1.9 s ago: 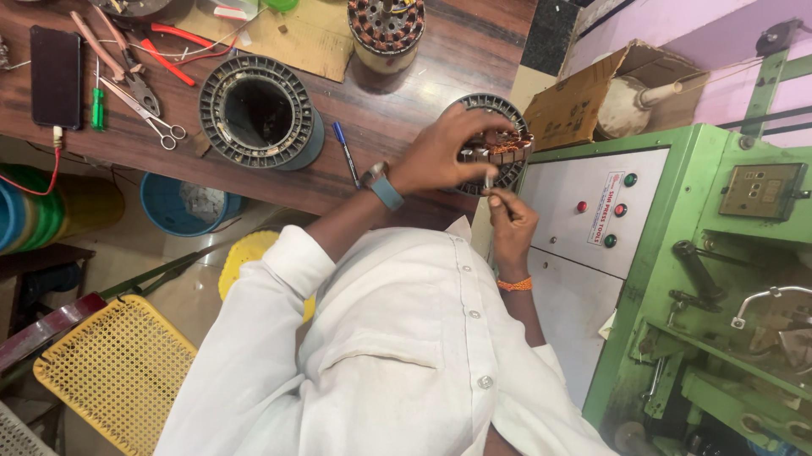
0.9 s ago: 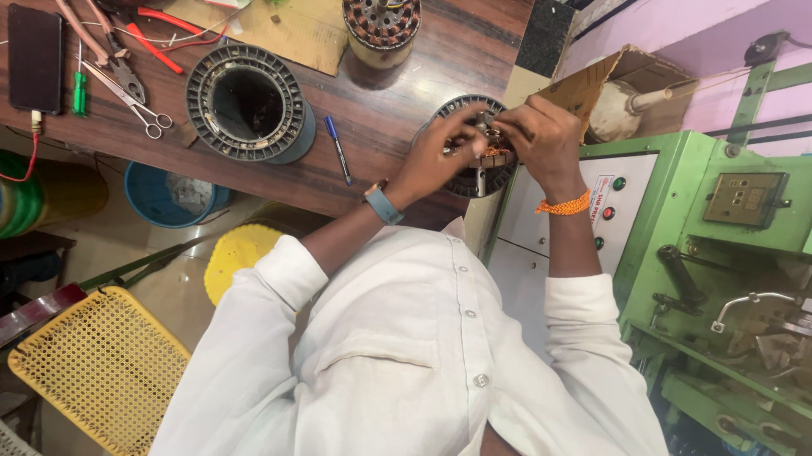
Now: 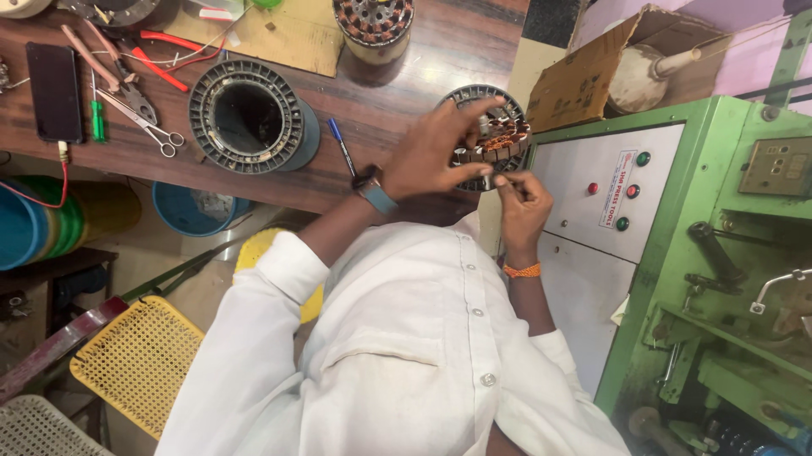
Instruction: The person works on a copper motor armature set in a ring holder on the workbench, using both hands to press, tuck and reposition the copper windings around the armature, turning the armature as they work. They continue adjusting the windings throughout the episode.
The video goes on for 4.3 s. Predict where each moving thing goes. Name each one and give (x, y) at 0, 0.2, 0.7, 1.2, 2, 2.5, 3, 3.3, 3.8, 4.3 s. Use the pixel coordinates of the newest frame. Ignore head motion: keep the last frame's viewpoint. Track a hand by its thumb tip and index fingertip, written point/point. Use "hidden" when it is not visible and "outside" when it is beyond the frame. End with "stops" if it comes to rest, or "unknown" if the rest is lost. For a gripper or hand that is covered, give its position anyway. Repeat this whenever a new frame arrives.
left hand: (484, 171)/(491, 100) (498, 164)/(497, 133) (494, 161)/(488, 136) (494, 140)/(479, 61) (496, 167)/(497, 133) (493, 160)/(492, 134) (494, 135)/(468, 64) (485, 149)/(488, 72) (493, 176)/(501, 133) (496, 164)/(495, 136)
right hand: (499, 175)/(499, 180) (521, 173)/(525, 172) (507, 135)/(514, 130) (495, 114)/(510, 113) (516, 176)/(517, 175) (518, 134)/(527, 131) (494, 112)/(505, 106) (497, 147)/(508, 147) (505, 183)/(505, 185) (513, 142)/(520, 139)

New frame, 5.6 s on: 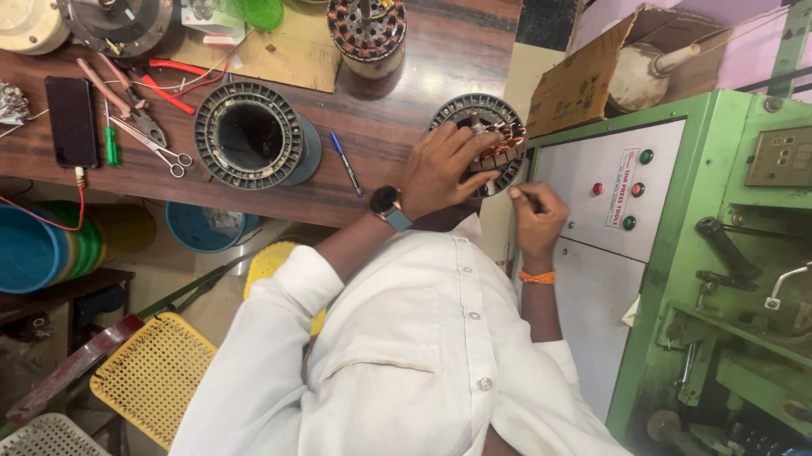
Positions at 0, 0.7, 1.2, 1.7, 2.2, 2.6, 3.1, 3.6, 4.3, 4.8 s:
left hand: (496, 177)/(496, 134) (498, 175)/(488, 144) (493, 145)/(478, 70) (481, 156)/(495, 131) (493, 171)/(493, 141) (495, 168)/(489, 143) (495, 147)/(480, 77) (482, 156)/(493, 134) (491, 172)/(491, 145) (491, 141)/(457, 85)
right hand: (512, 187)/(515, 189) (500, 132)/(506, 128) (491, 122)/(502, 122) (491, 185)/(493, 196) (537, 167)/(546, 163) (502, 134)/(511, 128) (492, 121)/(504, 117) (492, 181)/(493, 188) (519, 147)/(527, 140) (493, 127)/(500, 118)

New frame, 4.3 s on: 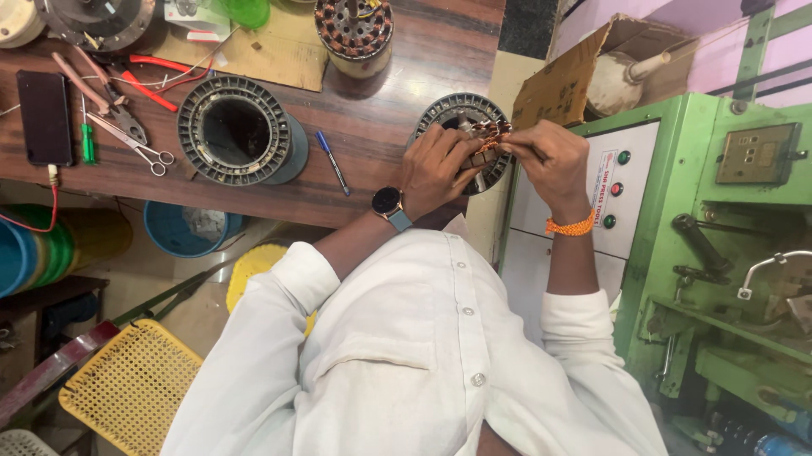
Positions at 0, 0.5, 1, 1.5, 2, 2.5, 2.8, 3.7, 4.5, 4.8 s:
left hand: (477, 169)/(478, 142) (477, 139)/(444, 84) (463, 155)/(471, 96) (483, 169)/(488, 139) (482, 166)/(478, 142) (480, 144)/(453, 94) (478, 147)/(468, 77) (491, 168)/(496, 139) (472, 135)/(442, 88) (474, 153)/(460, 81)
right hand: (505, 144)/(512, 137) (479, 125)/(486, 116) (480, 169)/(485, 162) (503, 192)/(503, 190) (511, 131)/(521, 130) (474, 122)/(484, 116) (482, 123)/(490, 123) (528, 180)/(530, 180) (474, 119)/(482, 114) (466, 132)/(480, 129)

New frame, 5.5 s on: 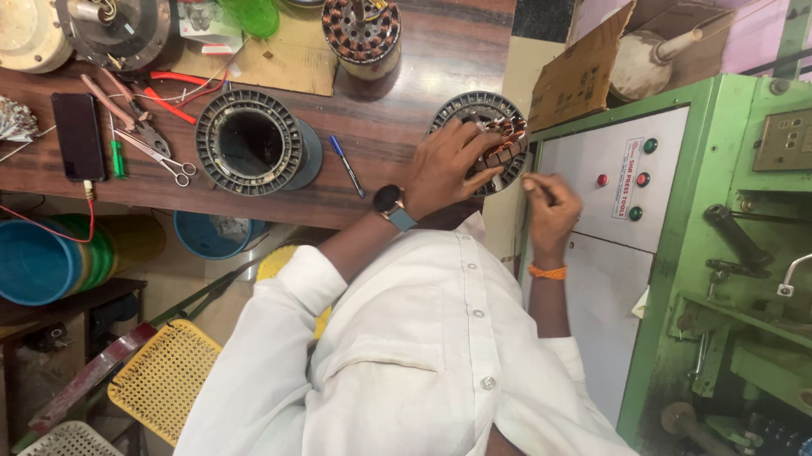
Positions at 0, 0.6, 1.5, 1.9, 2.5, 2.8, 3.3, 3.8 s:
left hand: (497, 173)/(498, 135) (499, 169)/(494, 138) (481, 161)/(494, 114) (500, 167)/(496, 138) (497, 161)/(472, 113) (499, 145)/(475, 66) (485, 158)/(485, 98) (507, 169)/(501, 138)
right hand: (522, 179)/(523, 178) (501, 126)/(507, 121) (491, 186)/(494, 191) (527, 164)/(533, 163) (499, 126)/(504, 121) (482, 123)/(501, 119) (496, 175)/(499, 176) (528, 175)/(532, 170)

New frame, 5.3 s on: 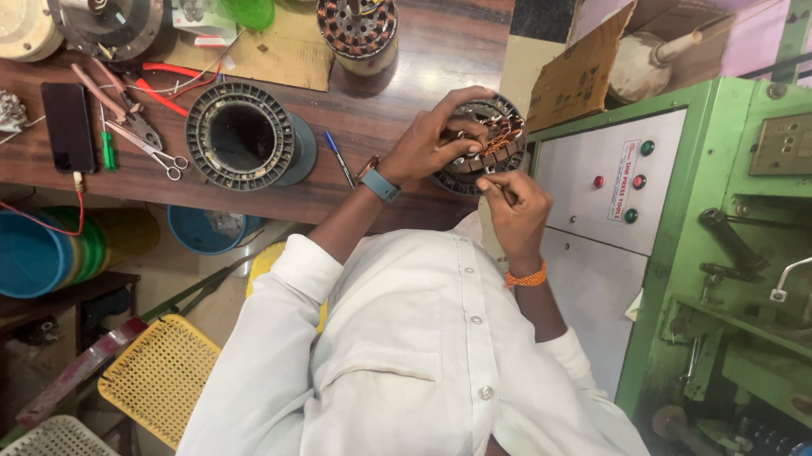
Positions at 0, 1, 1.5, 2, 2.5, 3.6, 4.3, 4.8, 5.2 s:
left hand: (476, 150)/(484, 93) (497, 167)/(492, 143) (483, 149)/(461, 94) (472, 160)/(482, 87) (487, 182)/(493, 140) (491, 165)/(481, 145) (482, 140)/(449, 76) (472, 155)/(482, 93) (495, 175)/(501, 132)
right hand: (483, 180)/(492, 180) (517, 154)/(524, 149) (492, 131)/(509, 125) (483, 172)/(493, 176) (513, 194)/(515, 190) (509, 148)/(516, 141) (482, 119)/(490, 112) (477, 182)/(483, 181) (495, 169)/(495, 168)

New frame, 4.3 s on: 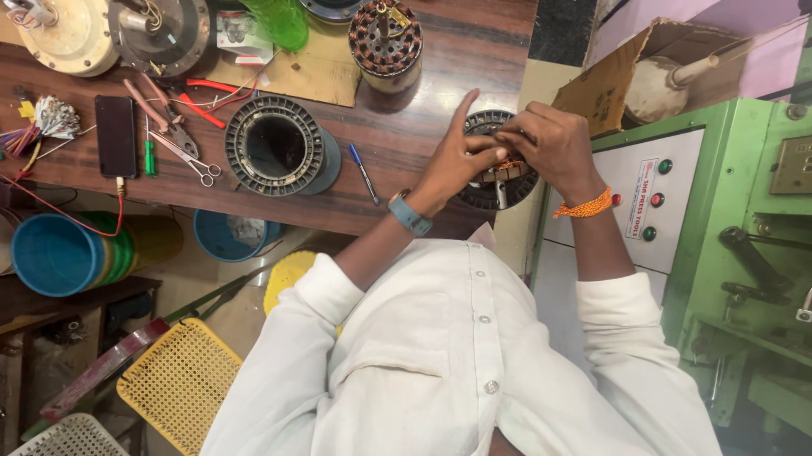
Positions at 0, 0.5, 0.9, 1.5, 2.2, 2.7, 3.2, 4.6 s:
left hand: (501, 154)/(471, 94) (491, 168)/(502, 109) (513, 187)/(520, 146) (486, 174)/(498, 151) (497, 187)/(498, 145) (506, 153)/(506, 83) (481, 165)/(499, 106) (511, 182)/(517, 153)
right hand: (502, 134)/(510, 127) (495, 194)/(501, 194) (513, 183)/(513, 182) (531, 186)/(538, 180) (511, 148)/(523, 143) (508, 135)/(519, 130) (486, 191)/(491, 188) (540, 178)/(544, 175)

